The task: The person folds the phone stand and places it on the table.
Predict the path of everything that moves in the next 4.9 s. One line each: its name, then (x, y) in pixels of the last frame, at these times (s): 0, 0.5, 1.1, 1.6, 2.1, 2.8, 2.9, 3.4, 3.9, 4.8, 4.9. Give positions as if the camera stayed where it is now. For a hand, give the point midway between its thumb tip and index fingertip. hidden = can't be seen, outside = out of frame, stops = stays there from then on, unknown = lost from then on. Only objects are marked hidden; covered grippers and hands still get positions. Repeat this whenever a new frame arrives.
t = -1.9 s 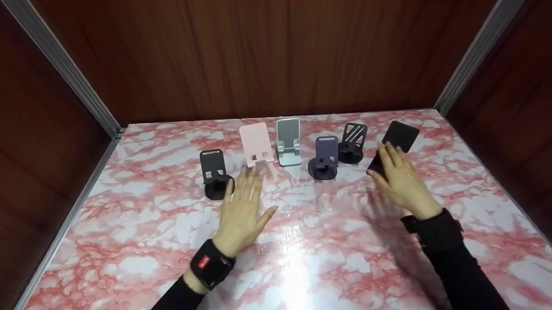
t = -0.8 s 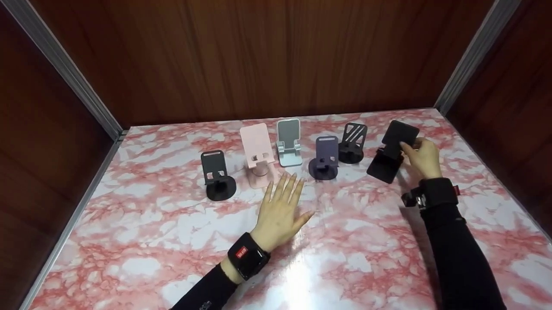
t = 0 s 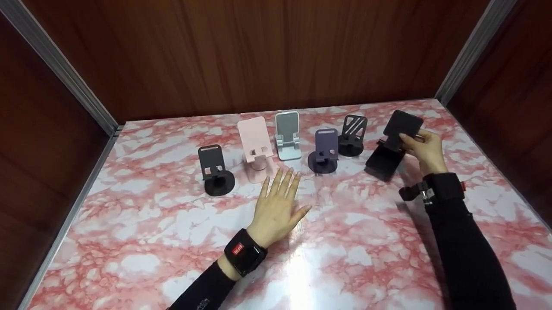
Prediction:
black phone stand with rectangular base: (393, 146) (392, 144) (354, 153) (325, 163) (324, 164) (326, 166) (327, 166) (327, 168) (324, 169) (313, 172) (313, 172)
right hand: (405, 130) (404, 128) (367, 136) (334, 147) (335, 141) (334, 142) (334, 143) (336, 143) (334, 146) (317, 161) (318, 161)

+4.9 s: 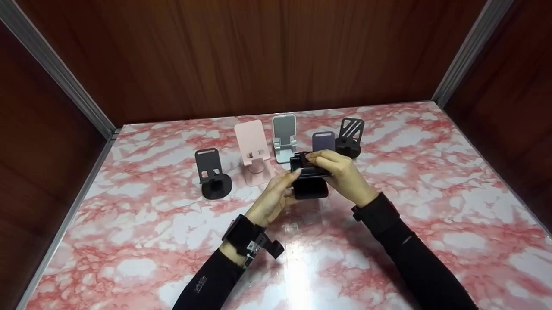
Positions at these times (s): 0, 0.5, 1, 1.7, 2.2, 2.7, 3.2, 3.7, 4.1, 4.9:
black phone stand with rectangular base: (310, 176) (299, 165) (297, 162) (296, 163) (296, 162) (296, 162) (295, 161) (296, 164) (300, 168) (332, 170)
left hand: (308, 168) (294, 160) (289, 160) (292, 163) (291, 164) (290, 165) (290, 165) (294, 169) (298, 173) (275, 179)
right hand: (314, 164) (312, 158) (317, 158) (316, 162) (315, 164) (313, 165) (314, 164) (314, 171) (317, 177) (349, 174)

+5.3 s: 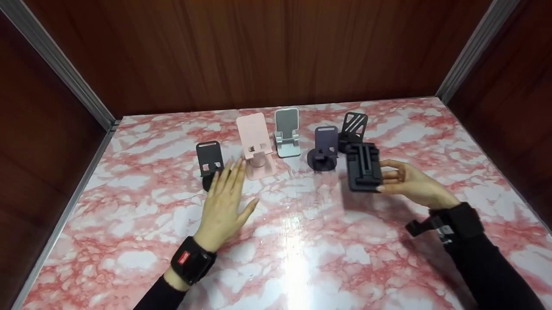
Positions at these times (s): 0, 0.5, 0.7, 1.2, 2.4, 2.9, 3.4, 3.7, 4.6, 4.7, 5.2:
black phone stand with rectangular base: (364, 167) (389, 172) (392, 174) stops
black slotted phone stand with round base: (353, 132) (353, 132) (353, 132) (353, 132) (353, 132) (353, 132) (353, 132) (353, 132) (354, 137) (355, 136) (369, 127)
left hand: (256, 179) (245, 186) stops
right hand: (380, 175) (404, 179) (408, 180) (412, 178) (406, 154) (388, 138) (373, 129) (368, 126) (366, 129) (368, 128) (382, 118)

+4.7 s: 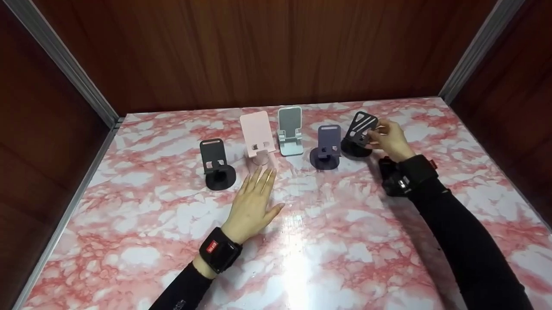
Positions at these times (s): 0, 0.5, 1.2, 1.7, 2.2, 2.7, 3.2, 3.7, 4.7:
black slotted phone stand with round base: (359, 135) (372, 126) (355, 136) (330, 152) (311, 161) (303, 170) (303, 168) (301, 167) (302, 171)
left hand: (283, 185) (283, 183) (286, 172) (290, 162) (293, 161) (293, 170) (291, 169) (288, 163) (289, 161)
right hand: (371, 127) (385, 117) (369, 127) (344, 144) (328, 155) (322, 164) (326, 164) (325, 165) (323, 174)

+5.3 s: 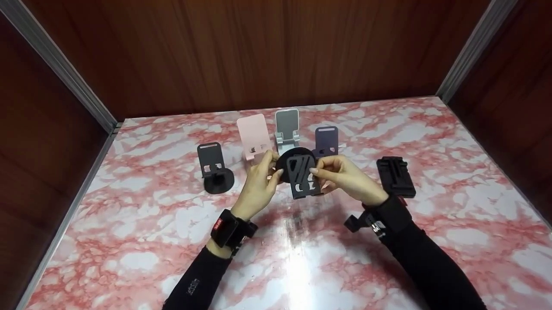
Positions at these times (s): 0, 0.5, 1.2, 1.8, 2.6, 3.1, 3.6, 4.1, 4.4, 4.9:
black slotted phone stand with round base: (299, 172) (300, 170) (300, 171) (299, 174) (299, 177) (300, 178) (300, 177) (308, 177) (319, 177) (340, 175)
left hand: (287, 164) (289, 165) (295, 166) (295, 168) (295, 170) (296, 171) (296, 170) (291, 164) (284, 166) (275, 177)
right hand: (319, 173) (317, 158) (315, 162) (314, 167) (314, 169) (313, 171) (314, 169) (321, 169) (333, 168) (354, 165)

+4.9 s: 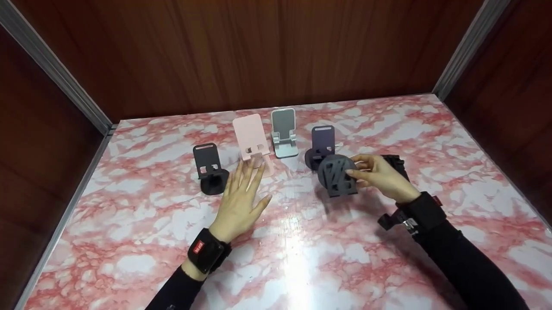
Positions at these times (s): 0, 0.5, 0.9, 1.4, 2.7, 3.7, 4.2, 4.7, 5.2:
black slotted phone stand with round base: (337, 175) (351, 172) (355, 172) (354, 174) stops
right hand: (350, 164) (364, 160) (368, 159) (365, 163) (364, 164) (350, 147) (342, 137) (337, 133) (335, 146)

